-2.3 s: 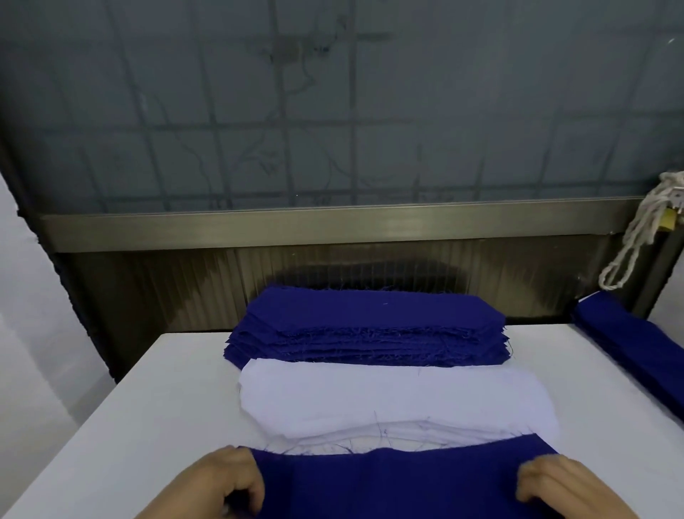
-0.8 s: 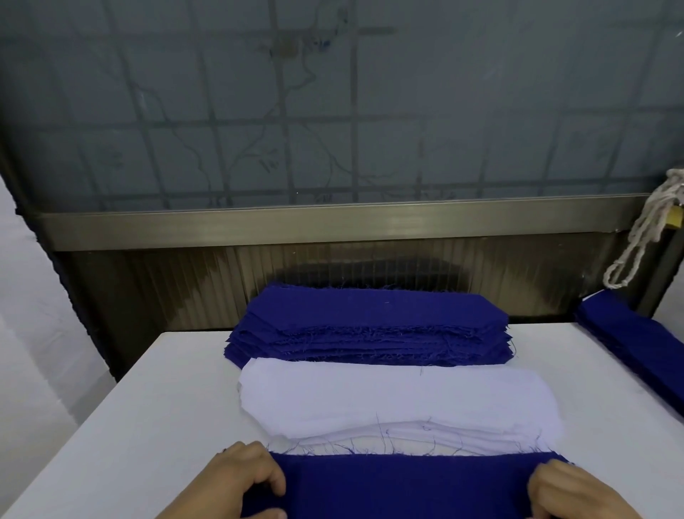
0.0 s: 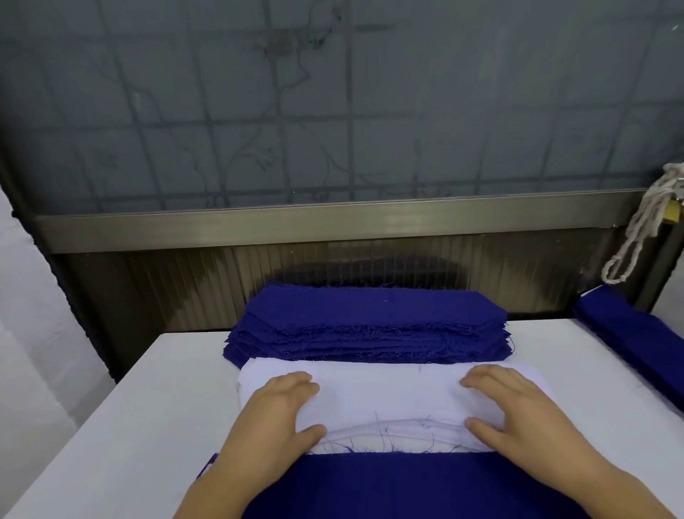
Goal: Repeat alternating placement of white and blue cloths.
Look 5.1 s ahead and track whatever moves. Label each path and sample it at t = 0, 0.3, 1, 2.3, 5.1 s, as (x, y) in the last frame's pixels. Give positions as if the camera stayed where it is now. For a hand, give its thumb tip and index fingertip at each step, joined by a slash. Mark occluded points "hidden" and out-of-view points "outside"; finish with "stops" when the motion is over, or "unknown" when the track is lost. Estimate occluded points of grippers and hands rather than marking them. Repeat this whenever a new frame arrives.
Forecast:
white cloth piece: (395, 393) (396, 393) (396, 391) (394, 390) (396, 499)
left hand: (328, 417)/(323, 370) (322, 418)/(324, 382) (308, 428)/(312, 427) (296, 436)/(310, 423) (299, 462)/(302, 463)
right hand: (463, 422)/(454, 383) (467, 431)/(457, 399) (486, 434)/(473, 417) (488, 421)/(482, 422) (589, 394)/(571, 387)

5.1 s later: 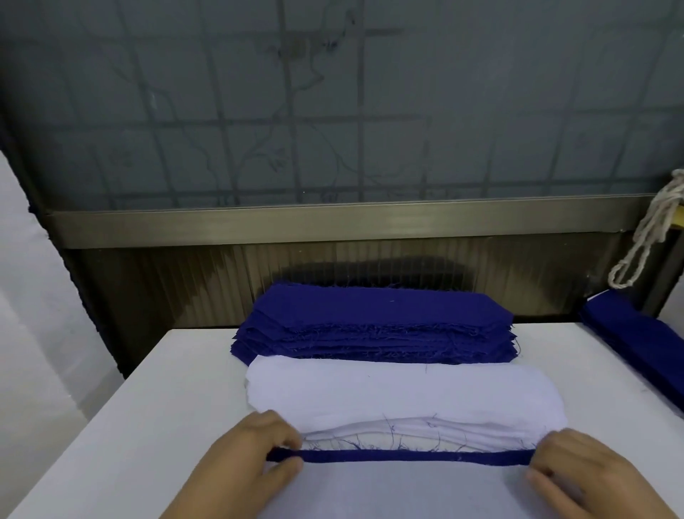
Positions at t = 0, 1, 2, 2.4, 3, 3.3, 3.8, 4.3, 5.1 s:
white cloth piece: (406, 492) outside outside outside outside outside hidden hidden hidden
white cloth piece: (404, 391) (406, 391) (408, 456) (409, 489) (411, 423) (412, 492) (408, 499) (410, 499) (411, 485)
left hand: (307, 456)/(311, 458) (310, 435)/(318, 431) (296, 430)/(301, 428) (301, 449)/(299, 448) (280, 422)/(288, 421) outside outside (310, 493)/(307, 488) (328, 326)/(328, 301)
right hand: (595, 397)/(577, 390) (506, 442)/(500, 432) (523, 456)/(517, 444) (520, 468)/(518, 466) (546, 405)/(528, 412) (546, 485)/(524, 495) (536, 512)/outside (531, 458)/(549, 504) (451, 328)/(446, 304)

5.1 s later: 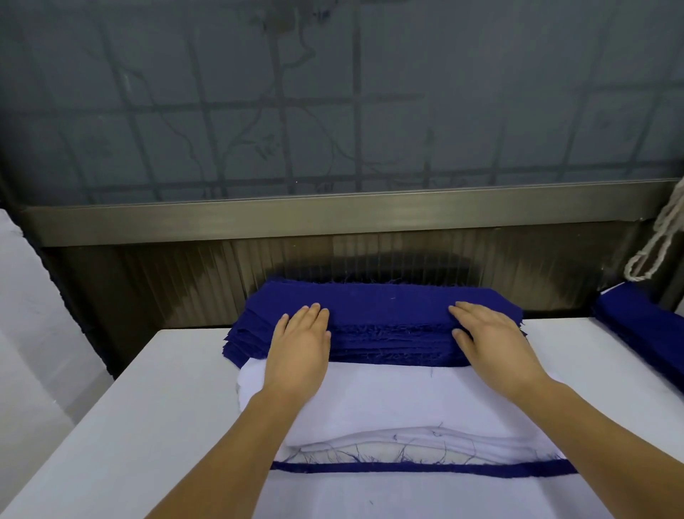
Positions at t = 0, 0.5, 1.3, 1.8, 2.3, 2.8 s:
left hand: (325, 326)/(325, 300) (311, 344)/(321, 342) (318, 333)/(324, 325) (324, 332)/(327, 325) (298, 338)/(311, 325) (301, 328)/(308, 314)
right hand: (457, 327)/(451, 300) (466, 330)/(460, 324) (468, 332)/(462, 328) (475, 327)/(463, 324) (485, 329)/(473, 320) (487, 327)/(471, 316)

